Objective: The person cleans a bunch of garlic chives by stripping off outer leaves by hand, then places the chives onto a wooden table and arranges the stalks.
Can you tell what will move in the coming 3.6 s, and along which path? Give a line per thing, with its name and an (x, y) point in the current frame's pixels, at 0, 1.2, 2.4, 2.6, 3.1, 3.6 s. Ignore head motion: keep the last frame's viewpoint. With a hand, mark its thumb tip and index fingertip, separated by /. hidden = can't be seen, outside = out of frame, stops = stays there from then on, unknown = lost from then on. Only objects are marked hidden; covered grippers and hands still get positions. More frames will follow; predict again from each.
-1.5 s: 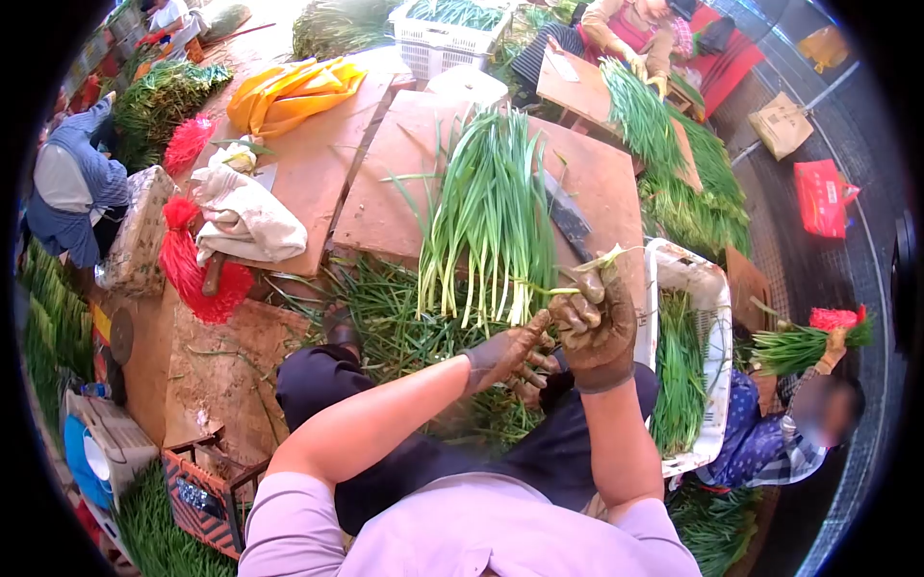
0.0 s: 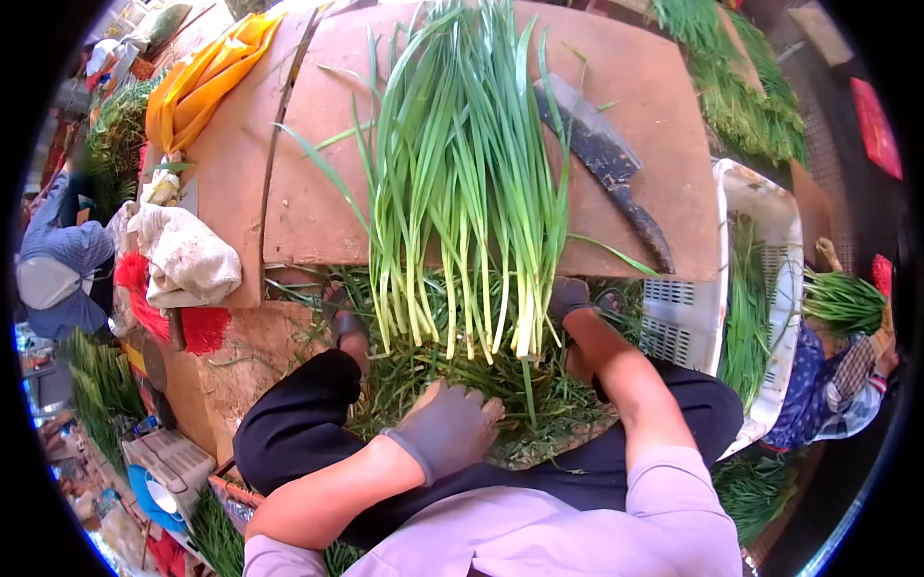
small bunch of garlic chives: hidden outside (299, 209) (261, 239) stops
large pile of cleaned garlic chives: (465, 173) (465, 173) (450, 166) stops
left hand: (491, 429)/(487, 409) (144, 539)/(106, 481) (363, 232)/(344, 193) (382, 259)/(376, 235) (496, 316)/(467, 291) (480, 302)/(463, 289)
right hand: (547, 290)/(549, 286) (534, 357)/(518, 334) (478, 255)/(496, 241) (488, 244)/(500, 236) (493, 232)/(502, 233) (488, 223)/(497, 219)

